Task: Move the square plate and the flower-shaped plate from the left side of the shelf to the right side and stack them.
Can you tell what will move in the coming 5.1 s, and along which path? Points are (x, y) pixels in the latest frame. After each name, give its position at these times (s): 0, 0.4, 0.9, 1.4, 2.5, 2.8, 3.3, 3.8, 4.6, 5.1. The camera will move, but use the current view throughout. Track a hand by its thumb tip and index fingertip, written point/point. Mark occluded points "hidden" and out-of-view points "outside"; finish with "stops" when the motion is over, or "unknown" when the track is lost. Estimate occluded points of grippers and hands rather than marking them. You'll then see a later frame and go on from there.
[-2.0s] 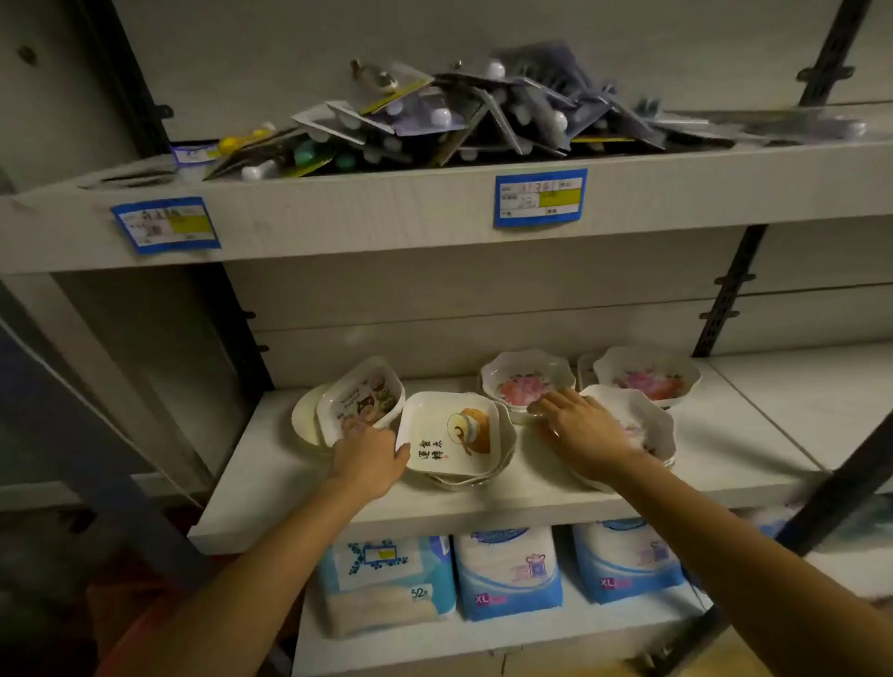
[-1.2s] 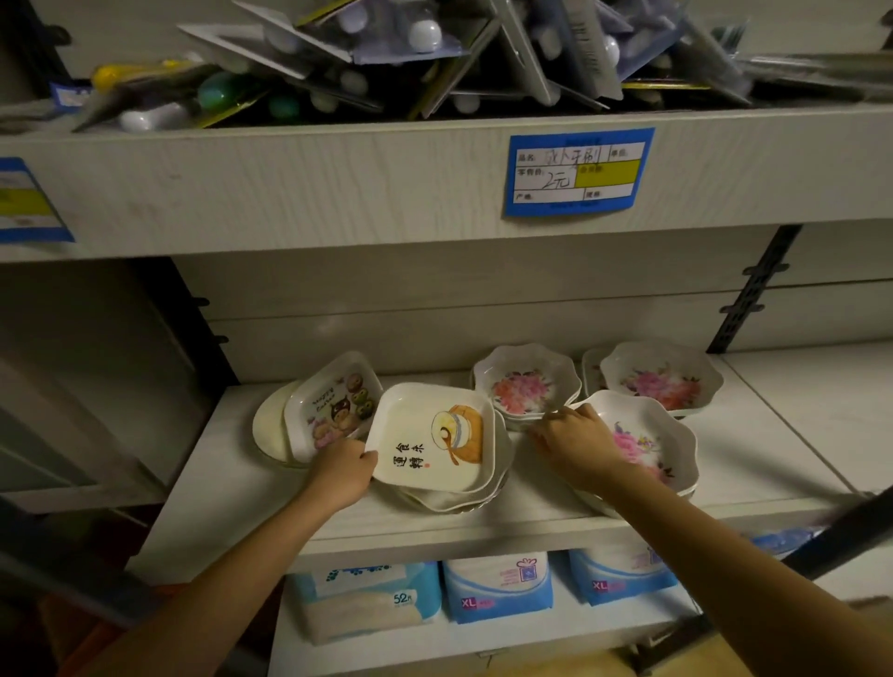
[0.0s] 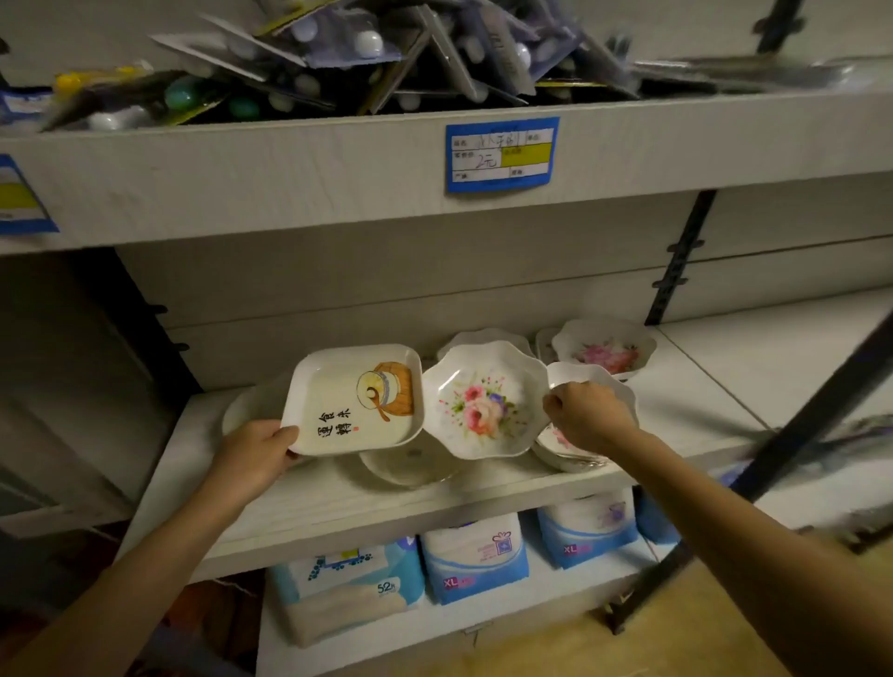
square plate with orange cartoon and Chinese characters: (354, 399) (502, 410) (770, 447) outside (886, 338) (845, 339) (784, 340) stops
flower-shaped plate with multicolor bouquet: (484, 401) (663, 455) outside outside outside outside outside (864, 329) (834, 320) (834, 320)
left hand: (294, 429)/(308, 446) (442, 421)/(456, 444) (728, 442)/(728, 473) outside outside (860, 353)/outside (790, 350)/(825, 363) (798, 341)/(818, 360) outside outside
right hand: (560, 391)/(566, 414) (743, 474)/(749, 509) outside outside outside outside outside outside outside outside

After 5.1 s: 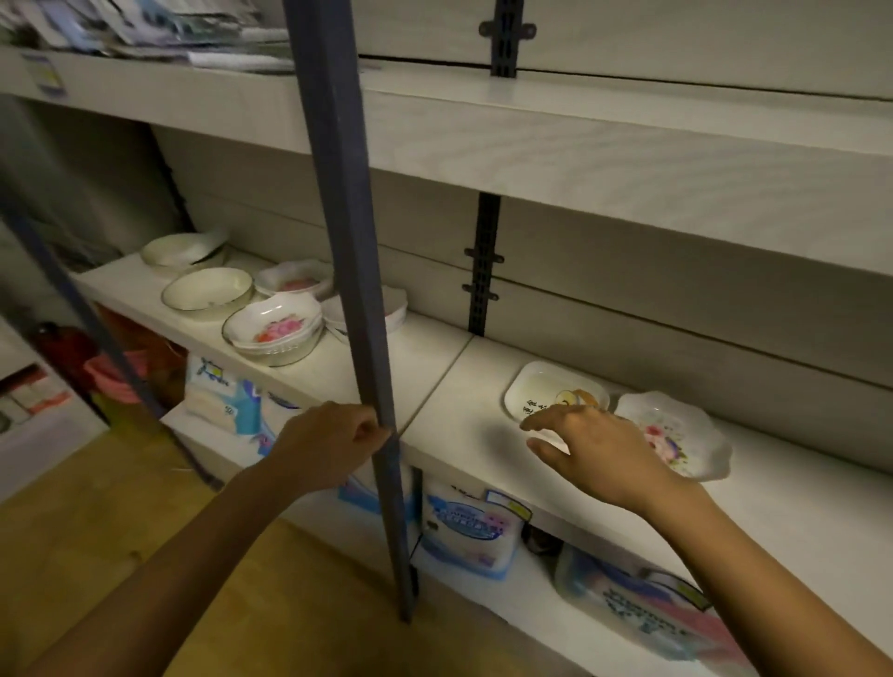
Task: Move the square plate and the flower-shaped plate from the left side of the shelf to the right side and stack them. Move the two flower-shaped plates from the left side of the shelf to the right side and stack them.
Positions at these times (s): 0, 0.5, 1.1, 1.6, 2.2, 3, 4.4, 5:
flower-shaped plate with pink roses: (274, 324) (274, 324) (274, 324) (276, 325) (266, 310) (262, 332) (205, 472) outside
flower-shaped plate with pink roses: hidden hidden hidden hidden (208, 314) (268, 324) (219, 359) (283, 484)
left hand: (390, 426)/(377, 438) (193, 390)/(188, 397) (136, 324)/(131, 333) (171, 282)/(169, 289) (194, 289)/(179, 294) (248, 311)/(250, 312) (236, 325)/(206, 331) (290, 426)/(246, 443)
right hand: (525, 432)/(512, 413) (310, 416)/(316, 402) (241, 338)/(259, 337) (299, 315)/(322, 324) (303, 298)/(313, 317) (302, 361)/(286, 384) (257, 575)/(212, 595) outside

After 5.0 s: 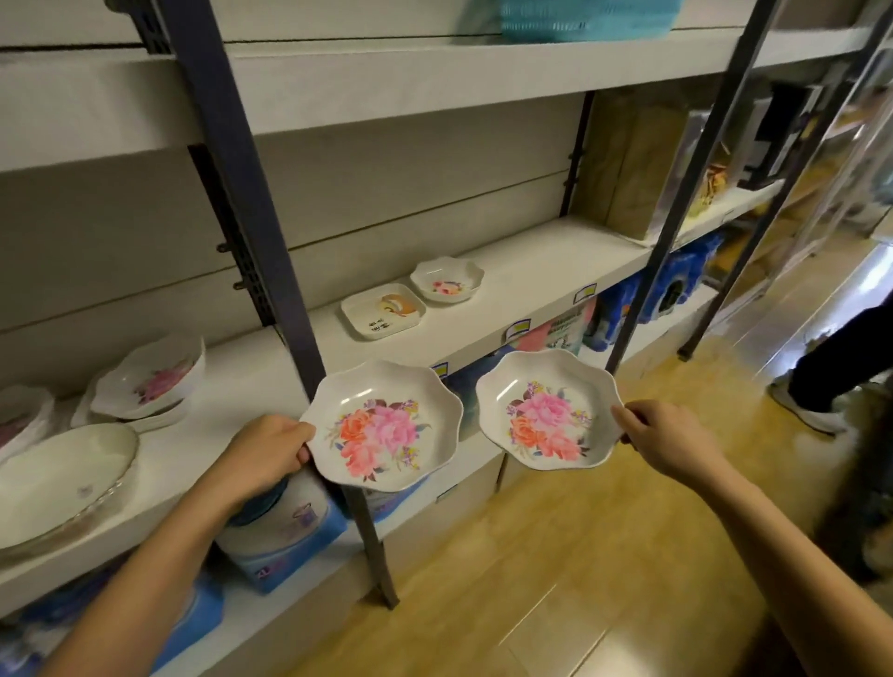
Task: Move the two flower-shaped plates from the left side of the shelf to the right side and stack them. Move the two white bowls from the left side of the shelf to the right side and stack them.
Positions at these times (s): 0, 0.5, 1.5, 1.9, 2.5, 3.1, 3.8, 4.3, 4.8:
flower-shaped plate with pink roses: (550, 409) (577, 337) (462, 263) (449, 275) (461, 291) stops
flower-shaped plate with pink roses: (382, 426) (442, 351) (414, 290) (416, 284) (442, 263) (448, 265) stops
left hand: (309, 429)/(306, 460) (391, 353)/(399, 375) (386, 310)/(386, 317) (379, 307)/(399, 315) (411, 263)/(423, 277) (422, 261)/(428, 274) (429, 277)/(427, 290) (387, 366)/(386, 377) (239, 509)/(232, 536)
right hand: (610, 403)/(613, 439) (622, 328)/(628, 354) (494, 249)/(497, 267) (481, 258)/(482, 272) (512, 241)/(518, 250) (536, 245)/(537, 254) (494, 260)/(484, 266) (447, 307)/(427, 309) (347, 403)/(338, 402)

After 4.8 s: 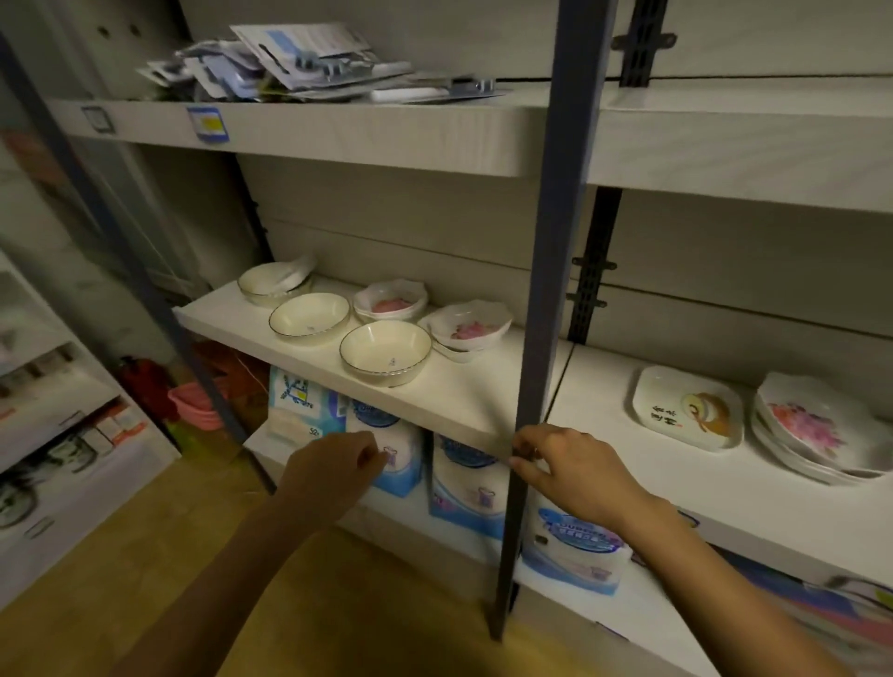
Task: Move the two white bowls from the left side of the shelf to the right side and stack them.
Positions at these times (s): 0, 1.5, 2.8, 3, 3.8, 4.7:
white bowl with dark rim: (385, 350) (382, 348) (407, 383) (415, 406) (621, 673) outside
white bowl with dark rim: hidden hidden (400, 359) (399, 360) (504, 493) (701, 481)
left hand: (387, 445)/(374, 456) (315, 314)/(300, 319) (331, 329)/(316, 337) (330, 320)/(313, 327) (421, 434)/(394, 445) (652, 441)/(640, 467)
right hand: (507, 452)/(509, 444) (416, 347)/(429, 358) (436, 414)/(409, 429) (434, 439)/(418, 466) outside outside

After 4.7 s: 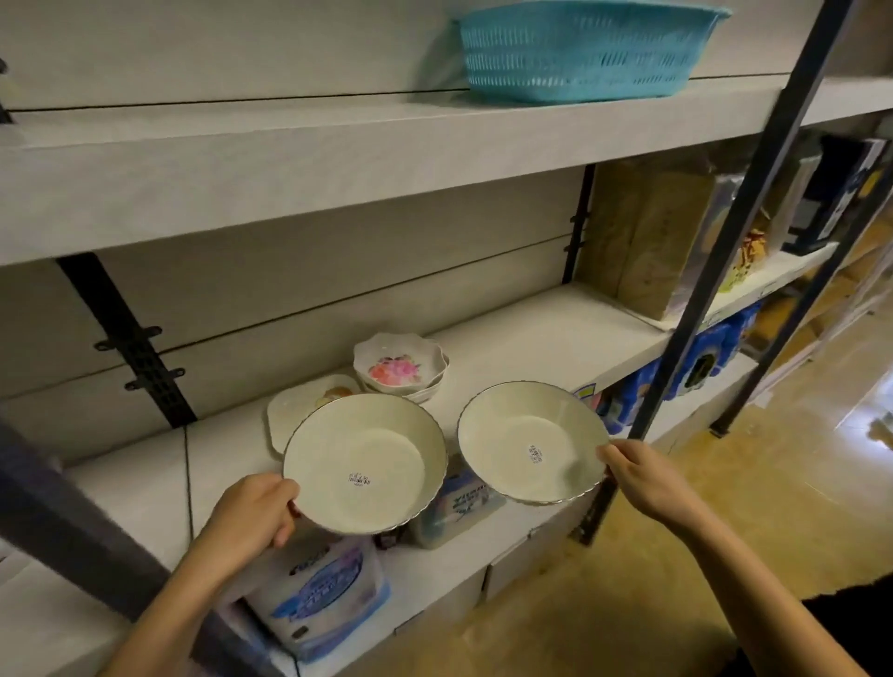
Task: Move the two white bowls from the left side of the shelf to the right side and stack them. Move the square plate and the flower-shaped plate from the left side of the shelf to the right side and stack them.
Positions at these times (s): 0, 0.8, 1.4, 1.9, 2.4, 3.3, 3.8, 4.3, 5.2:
white bowl with dark rim: (533, 442) (498, 336) (493, 336) (497, 357) stops
white bowl with dark rim: (366, 463) (418, 359) (459, 333) (495, 314) (501, 320) (491, 332) stops
left hand: (293, 483)/(295, 519) (371, 383)/(388, 396) (425, 357)/(444, 365) (465, 333)/(483, 336) (474, 327)/(477, 349) (358, 455)/(358, 487) outside outside outside
right hand: (592, 444)/(596, 477) (541, 327)/(546, 342) (524, 321)/(537, 343) (565, 316)/(560, 325) (559, 316)/(553, 325) (454, 379)/(447, 389) (311, 507)/(296, 505) outside outside

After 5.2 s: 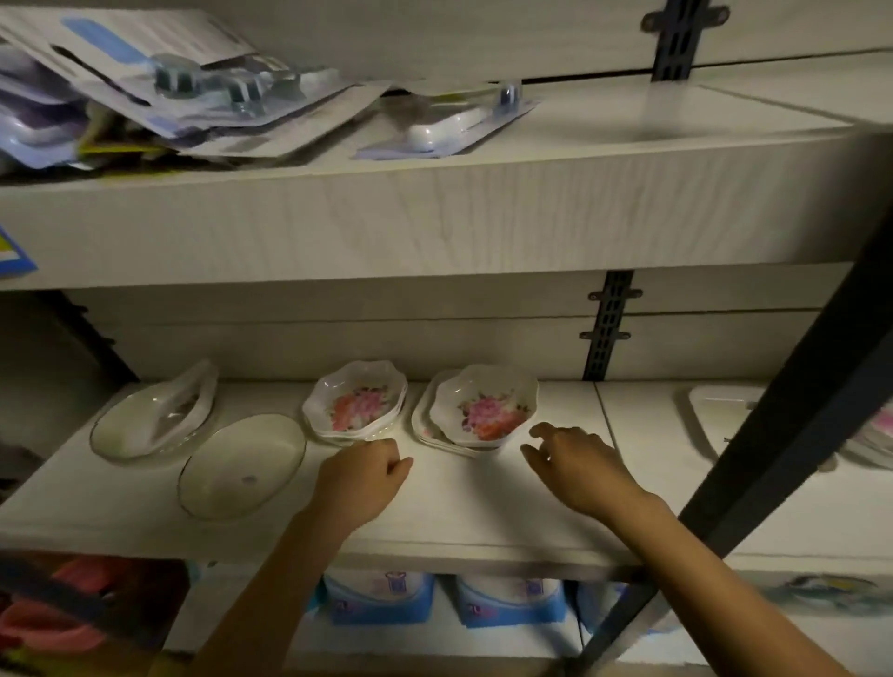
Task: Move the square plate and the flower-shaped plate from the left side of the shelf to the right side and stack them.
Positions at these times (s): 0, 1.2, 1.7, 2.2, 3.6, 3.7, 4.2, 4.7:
flower-shaped plate with pink roses: (484, 406) (512, 466) (514, 482) (509, 485) outside outside outside outside
square plate with giraffe print: (428, 417) (428, 417) (469, 410) (443, 407) (661, 669) (702, 665) (832, 581) (767, 437)
left hand: (413, 451)/(396, 469) (413, 428)/(409, 428) (416, 421)/(415, 421) (394, 404)/(375, 429) outside outside (826, 635)/outside (769, 453)/(764, 484)
right hand: (521, 441)/(529, 430) (570, 486)/(565, 486) (579, 506)/(571, 507) (573, 516)/(566, 516) outside outside outside outside

